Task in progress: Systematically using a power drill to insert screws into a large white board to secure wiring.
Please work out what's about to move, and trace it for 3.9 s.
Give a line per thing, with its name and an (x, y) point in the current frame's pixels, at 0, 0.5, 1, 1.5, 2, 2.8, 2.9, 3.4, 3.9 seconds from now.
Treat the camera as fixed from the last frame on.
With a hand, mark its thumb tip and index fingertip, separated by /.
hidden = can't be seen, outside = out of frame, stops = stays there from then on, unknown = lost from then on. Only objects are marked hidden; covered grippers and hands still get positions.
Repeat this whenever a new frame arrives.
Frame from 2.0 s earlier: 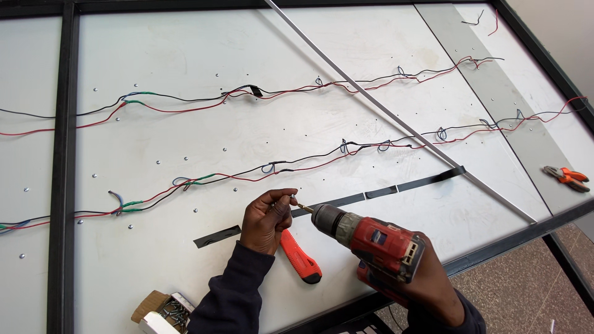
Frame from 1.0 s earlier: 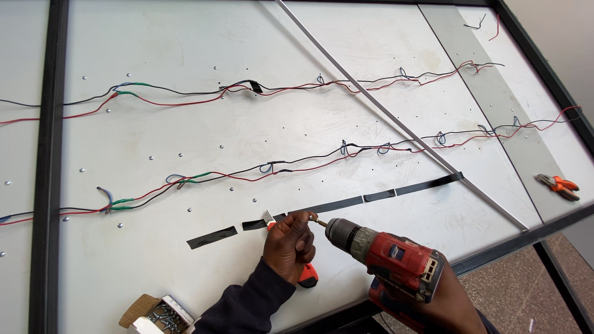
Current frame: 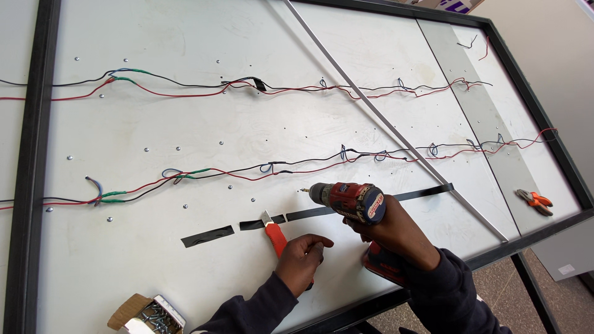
red cordless drill: (351, 199) (346, 201) (329, 175) (324, 173) (324, 174) (323, 173) (323, 177) (321, 180) (333, 154)
handful of silver screws: hidden hidden hidden hidden hidden hidden hidden (306, 256) (303, 244)
left hand: (319, 250)/(332, 252) (316, 249)/(330, 251) (317, 251)/(331, 253) (314, 251)/(329, 253) (315, 251)/(330, 252) (310, 252)/(327, 250) (306, 255)/(321, 243) (306, 246)/(311, 239) (301, 251)/(307, 240)
right hand: (347, 227)/(349, 223) (344, 227)/(346, 223) (345, 203)/(346, 198) (346, 199)/(352, 194) (344, 202)/(344, 196) (345, 199)/(348, 197) (345, 201)/(346, 195) (347, 200)/(345, 191) (355, 182)/(352, 164)

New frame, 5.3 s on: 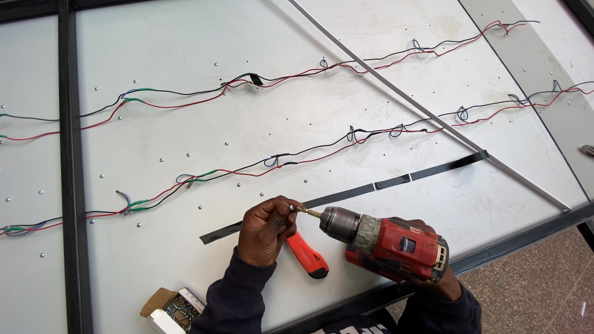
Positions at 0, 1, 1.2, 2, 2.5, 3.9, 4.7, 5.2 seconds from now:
red cordless drill: (394, 243) (391, 239) (391, 234) (380, 163) (376, 163) (352, 150) stops
small silver screw: (294, 208) (289, 210) (290, 204) (328, 169) (329, 171) hidden hidden hidden
left hand: (287, 209)/(302, 211) (287, 207)/(295, 217) (284, 203)/(290, 214) (272, 215)/(283, 201) (276, 206)/(278, 203) (278, 210)/(279, 207) (277, 212)/(284, 207) (285, 215)/(289, 206)
right hand: (358, 265)/(375, 236) (371, 260)/(378, 229) (373, 255)/(379, 227) (383, 194)/(375, 180) (381, 192)/(381, 181) (372, 177)/(374, 166) (371, 176)/(375, 166) (370, 179)/(369, 167)

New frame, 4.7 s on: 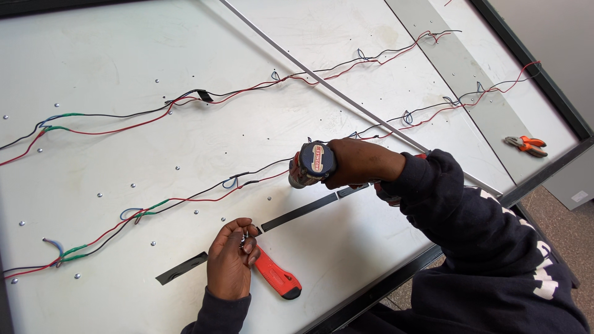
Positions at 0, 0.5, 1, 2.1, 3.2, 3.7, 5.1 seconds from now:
red cordless drill: (312, 164) (311, 166) (310, 166) (366, 210) (338, 247) (327, 236) (243, 124)
small silver screw: hidden hidden hidden hidden (263, 237) (259, 227) (222, 152)
left hand: (243, 235)/(249, 228) (251, 237)/(254, 227) (247, 237)/(261, 226) (242, 225)/(261, 238) (253, 232)/(261, 254) (248, 226)/(257, 240) (241, 239)/(251, 223)
right hand: (334, 188)/(336, 178) (333, 191)/(331, 178) (335, 184)/(335, 182) (384, 256)/(382, 193) (347, 276)/(340, 261) (335, 263)/(319, 251) (260, 151)/(266, 145)

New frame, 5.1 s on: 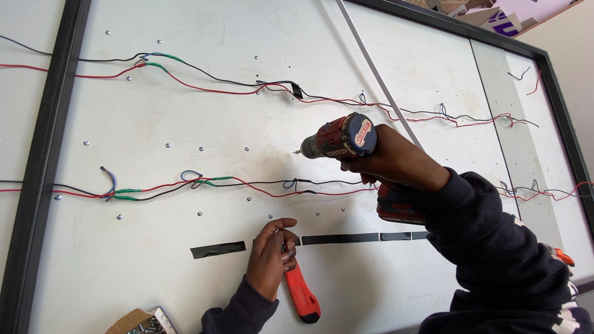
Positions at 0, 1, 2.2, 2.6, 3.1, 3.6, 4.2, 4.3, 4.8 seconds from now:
red cordless drill: (341, 139) (329, 130) (331, 130) (395, 220) (398, 308) (392, 305) (405, 296) (424, 283) (409, 166)
small silver screw: hidden hidden hidden hidden (310, 253) (305, 251) (310, 243) (330, 234) (352, 158)
left hand: (281, 242)/(295, 230) (295, 229)/(305, 249) (290, 227)/(304, 247) (295, 234)/(306, 230) (309, 248)/(317, 263) (306, 245)/(314, 261) (305, 241)/(321, 236) (297, 233)/(317, 238) (287, 226)/(306, 240)
right hand: (346, 172)/(352, 167) (343, 162)/(346, 156) (342, 160)/(344, 149) (386, 260)/(386, 237) outside/(381, 298) outside/(376, 302) (397, 329)/(385, 283) (409, 318)/(402, 286) (402, 194)/(397, 186)

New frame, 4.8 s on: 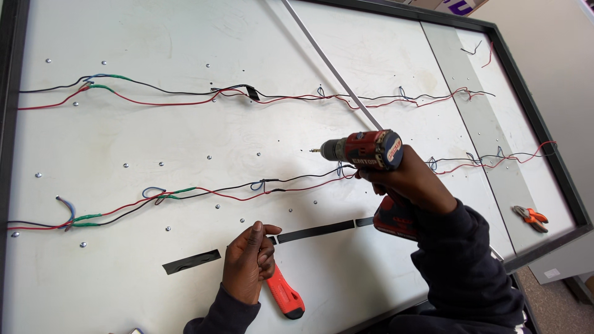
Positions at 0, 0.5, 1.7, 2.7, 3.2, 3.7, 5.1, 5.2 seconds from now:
red cordless drill: (367, 150) (353, 141) (352, 138) (334, 119) (329, 121) (328, 122) (393, 219) (380, 241)
left hand: (259, 226)/(280, 237) (260, 227)/(279, 237) (261, 226)/(280, 237) (270, 231)/(286, 242) (268, 230)/(283, 239) (264, 245)/(282, 236) (266, 236)/(271, 228) (261, 229)/(266, 228)
right hand: (363, 178)/(359, 171) (354, 170)/(346, 157) (353, 168)/(354, 165) (346, 150)/(350, 150) (339, 149)/(336, 142) (341, 151)/(340, 147) (381, 254)/(389, 216) (378, 275)/(392, 232)

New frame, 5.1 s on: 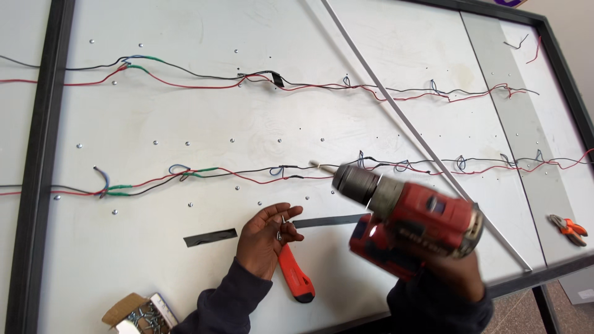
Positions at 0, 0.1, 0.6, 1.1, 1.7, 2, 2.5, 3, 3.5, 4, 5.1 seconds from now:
red cordless drill: (413, 212) (398, 236) (368, 263) (371, 265) (372, 265) (372, 264) (373, 262) (390, 189) (377, 162) (352, 101) (308, 59)
handful of silver screws: (280, 229) (278, 228) (253, 217) hidden hidden hidden hidden hidden hidden hidden hidden
small silver screw: hidden hidden hidden (285, 214) (293, 222) (292, 222) (295, 218) (306, 148) (300, 120) (295, 87) (276, 82)
red and black wires with tape flag: (278, 80) (278, 80) (278, 80) (278, 80) (278, 80) (278, 80) (278, 80) (278, 80) (278, 80) (273, 98) (273, 99)
left hand: (283, 220)/(288, 213) (278, 212)/(283, 212) (249, 199)/(266, 200) (281, 216)/(289, 218) (288, 220)/(299, 227) (289, 220)/(293, 229) (293, 221)/(301, 230) (272, 202)/(287, 222) (253, 88)/(259, 55) (255, 116)/(265, 98) (257, 116)/(266, 98)
right hand: (398, 246)/(409, 209) (393, 269)/(411, 227) (360, 286)/(374, 255) (348, 280)/(363, 257) (359, 285)/(363, 256) (361, 285)/(364, 255) (355, 282)/(363, 257) (369, 215)/(371, 194) (357, 184)/(359, 172) (341, 128)/(351, 131) (314, 93)/(314, 91)

